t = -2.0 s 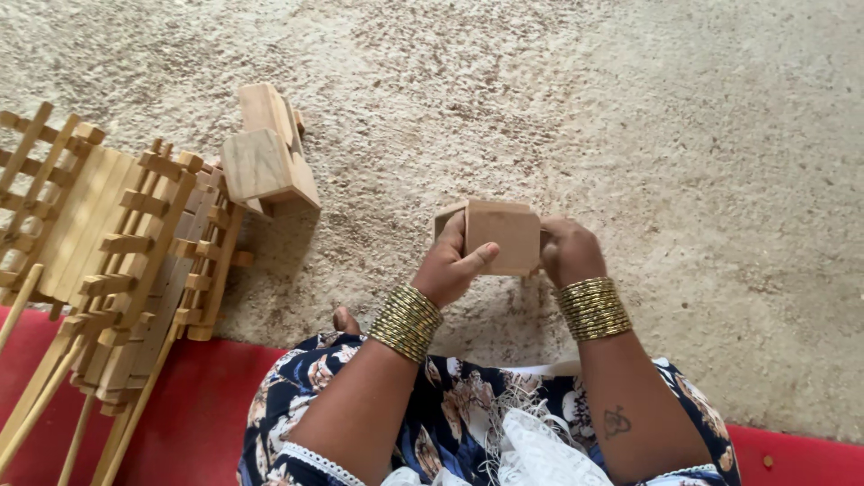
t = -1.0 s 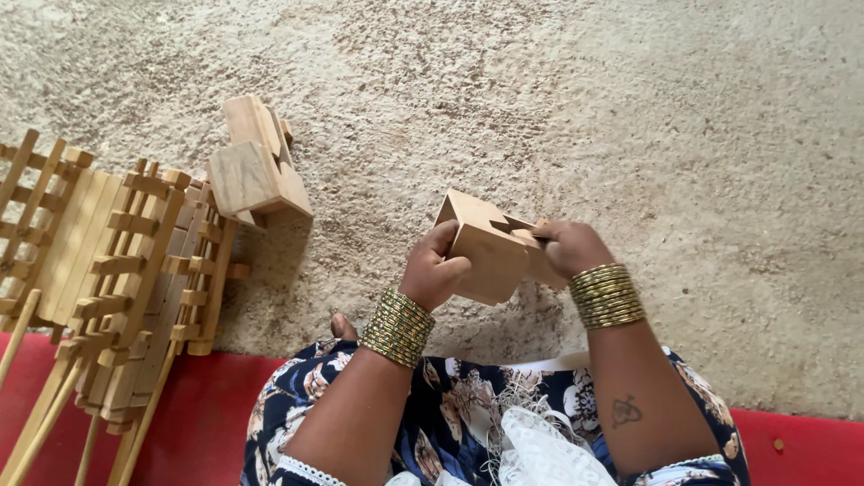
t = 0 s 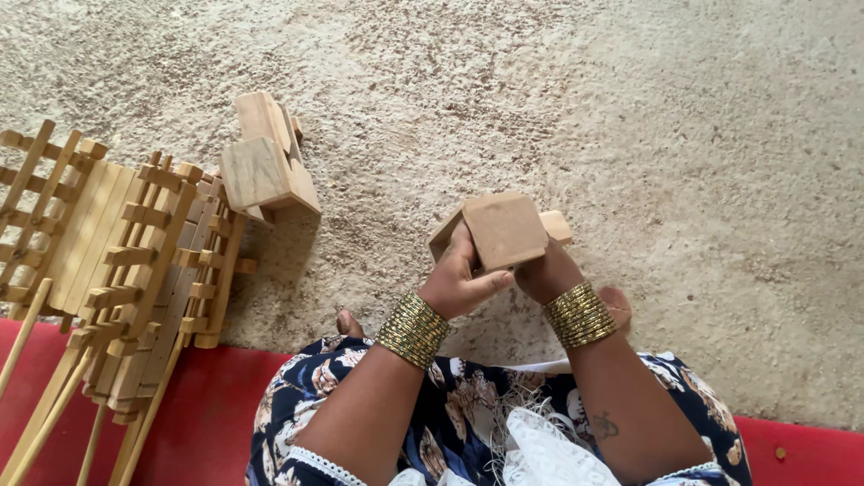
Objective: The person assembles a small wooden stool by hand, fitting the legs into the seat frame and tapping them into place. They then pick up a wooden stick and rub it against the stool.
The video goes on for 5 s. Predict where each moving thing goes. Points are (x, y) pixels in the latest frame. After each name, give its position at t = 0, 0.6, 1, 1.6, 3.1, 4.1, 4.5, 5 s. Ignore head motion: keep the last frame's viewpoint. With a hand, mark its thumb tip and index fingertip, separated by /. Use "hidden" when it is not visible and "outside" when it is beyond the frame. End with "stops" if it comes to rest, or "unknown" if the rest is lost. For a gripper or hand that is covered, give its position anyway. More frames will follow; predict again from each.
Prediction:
wooden toy vehicle body with boxy cab: (502, 234) (480, 217) (470, 225) (469, 226) (470, 227) (475, 224) stops
small reddish sandpaper piece: (517, 236) (502, 237) (524, 232) (529, 222) (491, 224) (536, 204) (559, 185) (561, 187)
left hand: (512, 279)/(484, 206) (474, 218)/(459, 211) (452, 210)/(439, 206) (450, 208)/(437, 202) (451, 212)/(439, 203) (475, 218)/(479, 226) (485, 222)/(473, 214) (492, 225)/(479, 218)
right hand: (510, 249)/(504, 240) (509, 243)/(502, 239) (534, 236)/(527, 232) (538, 226)/(533, 225) (495, 232)/(495, 224) (542, 211)/(536, 202) (561, 192)/(563, 185) (559, 201)/(563, 182)

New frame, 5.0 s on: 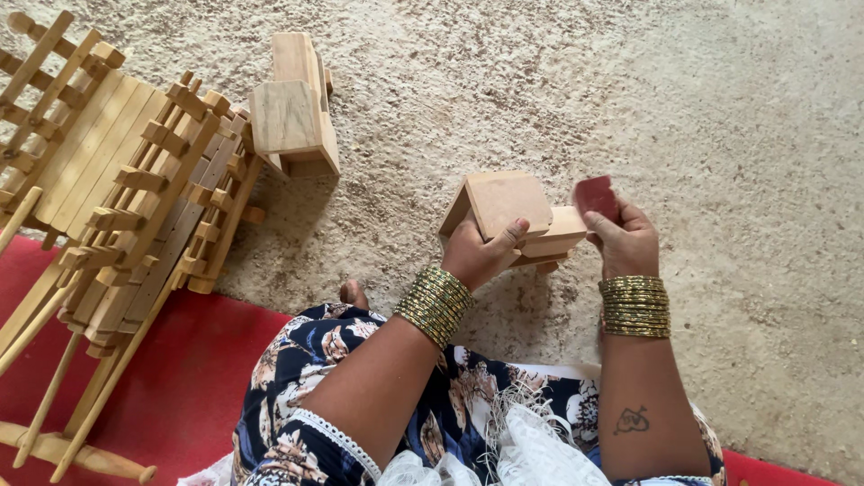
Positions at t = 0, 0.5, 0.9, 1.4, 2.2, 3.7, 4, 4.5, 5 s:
wooden toy vehicle body with boxy cab: (512, 219) (511, 218) (515, 220) (506, 211) (501, 214) (497, 222) stops
small reddish sandpaper piece: (595, 198) (567, 219) hidden hidden hidden hidden (559, 214) (498, 230) (530, 243)
left hand: (524, 223)/(507, 213) (525, 223)/(508, 212) (533, 231)/(505, 211) (521, 218)/(509, 217) (509, 204)/(506, 217) (484, 200)/(502, 211) (469, 194)/(488, 205) (428, 190)/(465, 186) (439, 185)/(484, 199)
right hand: (590, 212)/(597, 194) (571, 219)/(575, 213) (579, 225)/(568, 219) (556, 231)/(550, 212) (551, 229)/(546, 205) (547, 257)/(545, 230) (560, 249)/(536, 223) (507, 246)/(491, 232) (543, 244)/(529, 243)

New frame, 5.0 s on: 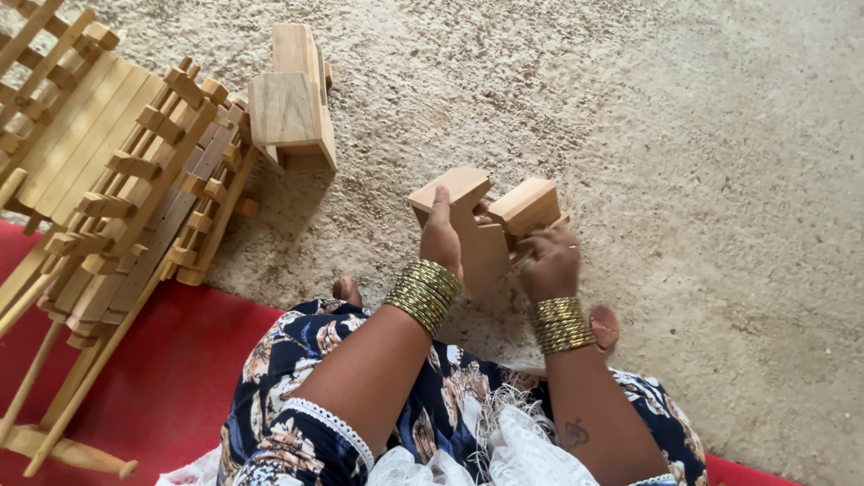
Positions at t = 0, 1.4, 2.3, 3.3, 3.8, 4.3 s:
wooden toy vehicle body with boxy cab: (486, 224) (488, 230) (514, 254) (485, 238) (487, 225) (465, 226)
small reddish sandpaper piece: (524, 247) (530, 216) hidden hidden (524, 214) (494, 238)
left hand: (437, 185)/(481, 201) (458, 192)/(481, 194) (501, 311)/(515, 266) (438, 208)/(440, 193) (451, 207)/(459, 199) (401, 198)/(429, 204)
right hand: (537, 248)/(523, 246) (535, 226)/(530, 214) (594, 266)/(589, 243) (522, 249)/(521, 220) (534, 251)/(530, 220) (506, 268)/(489, 245)

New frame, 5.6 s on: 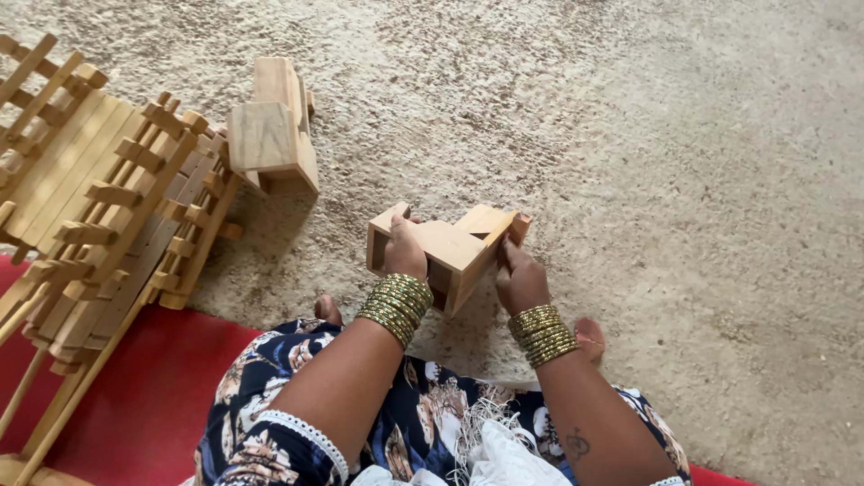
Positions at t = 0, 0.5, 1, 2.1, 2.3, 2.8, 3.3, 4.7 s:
small reddish sandpaper piece: (504, 246) (485, 240) (476, 237) (516, 228) (502, 228) (495, 246) (498, 248) (516, 250)
right hand: (509, 258)/(505, 240) (481, 255)/(482, 236) (476, 274)/(471, 251) (525, 238)/(527, 228) (498, 253)/(499, 245) (494, 261)/(494, 238) (500, 255)/(499, 233) (535, 247)/(535, 231)

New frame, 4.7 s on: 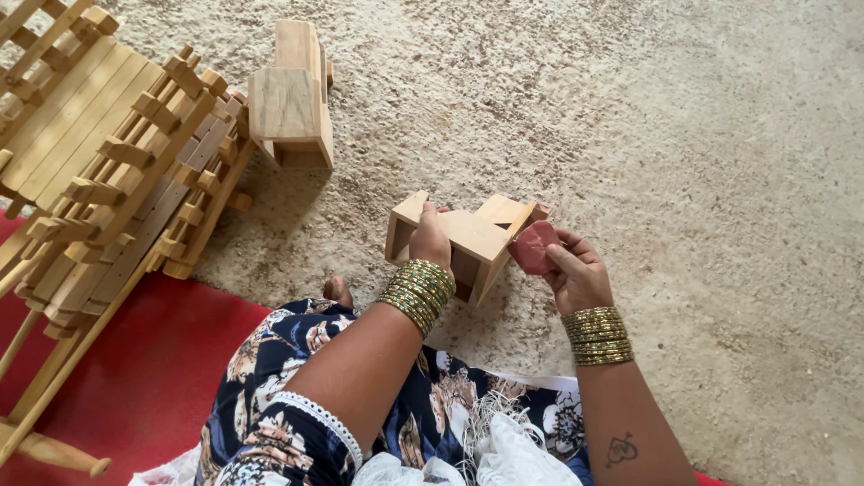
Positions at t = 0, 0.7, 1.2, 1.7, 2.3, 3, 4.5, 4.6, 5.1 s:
wooden toy vehicle body with boxy cab: (467, 238) (465, 241) (467, 241) (466, 247) (484, 225) (481, 223) (491, 241) (489, 241) (500, 240)
small reddish sandpaper piece: (535, 247) (518, 233) (520, 244) (519, 242) (509, 233) (469, 250) (521, 228) (554, 230) (532, 224)
left hand: (424, 202)/(452, 208) (416, 204)/(447, 209) (418, 205)/(440, 214) (425, 205)/(453, 215) (466, 202)/(487, 214) (424, 191)/(475, 194) (459, 246)/(470, 216) (460, 236)/(470, 216) (495, 233)/(485, 212)
right hand: (554, 246)/(555, 230) (516, 246)/(511, 233) (521, 257)/(515, 242) (526, 246)/(515, 234) (503, 254)/(496, 239) (468, 280)/(461, 272) (516, 253)/(506, 245) (534, 247)/(529, 237) (517, 245)/(510, 252)

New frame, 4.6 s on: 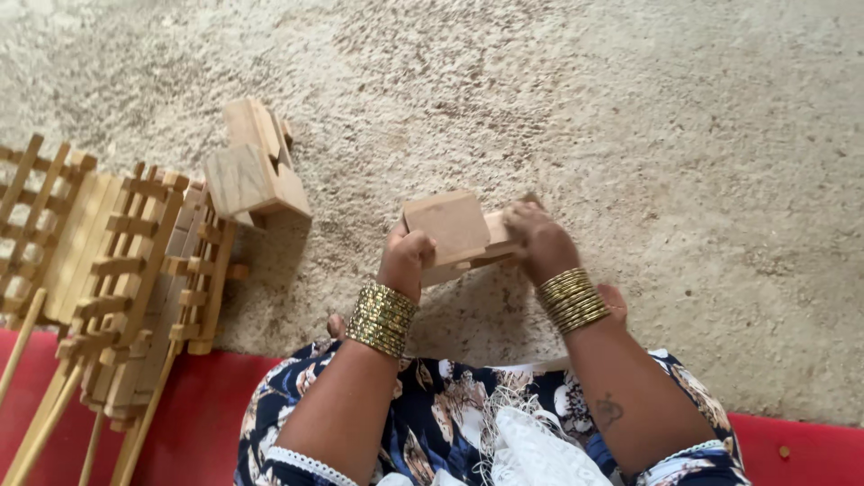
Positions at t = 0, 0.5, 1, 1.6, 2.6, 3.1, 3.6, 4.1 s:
wooden toy vehicle body with boxy cab: (460, 235) (464, 233) (477, 233) (463, 205) (472, 208) (479, 208) (494, 212) (494, 196)
small reddish sandpaper piece: (528, 204) (502, 205) (520, 211) (529, 224) (540, 228) (519, 178) (503, 181) (484, 184)
left hand: (428, 240)/(438, 216) (452, 228)/(445, 210) (472, 268)/(478, 246) (421, 216)/(423, 174) (444, 225)/(441, 194) (472, 243)/(461, 212) (485, 262)/(482, 227) (478, 267)/(475, 235)
right hand: (513, 227)/(506, 218) (494, 230)/(490, 238) (529, 224)/(516, 220) (537, 242)/(524, 231) (550, 230)/(539, 222) (518, 198)/(511, 185) (516, 198)/(511, 182) (480, 226)/(482, 207)

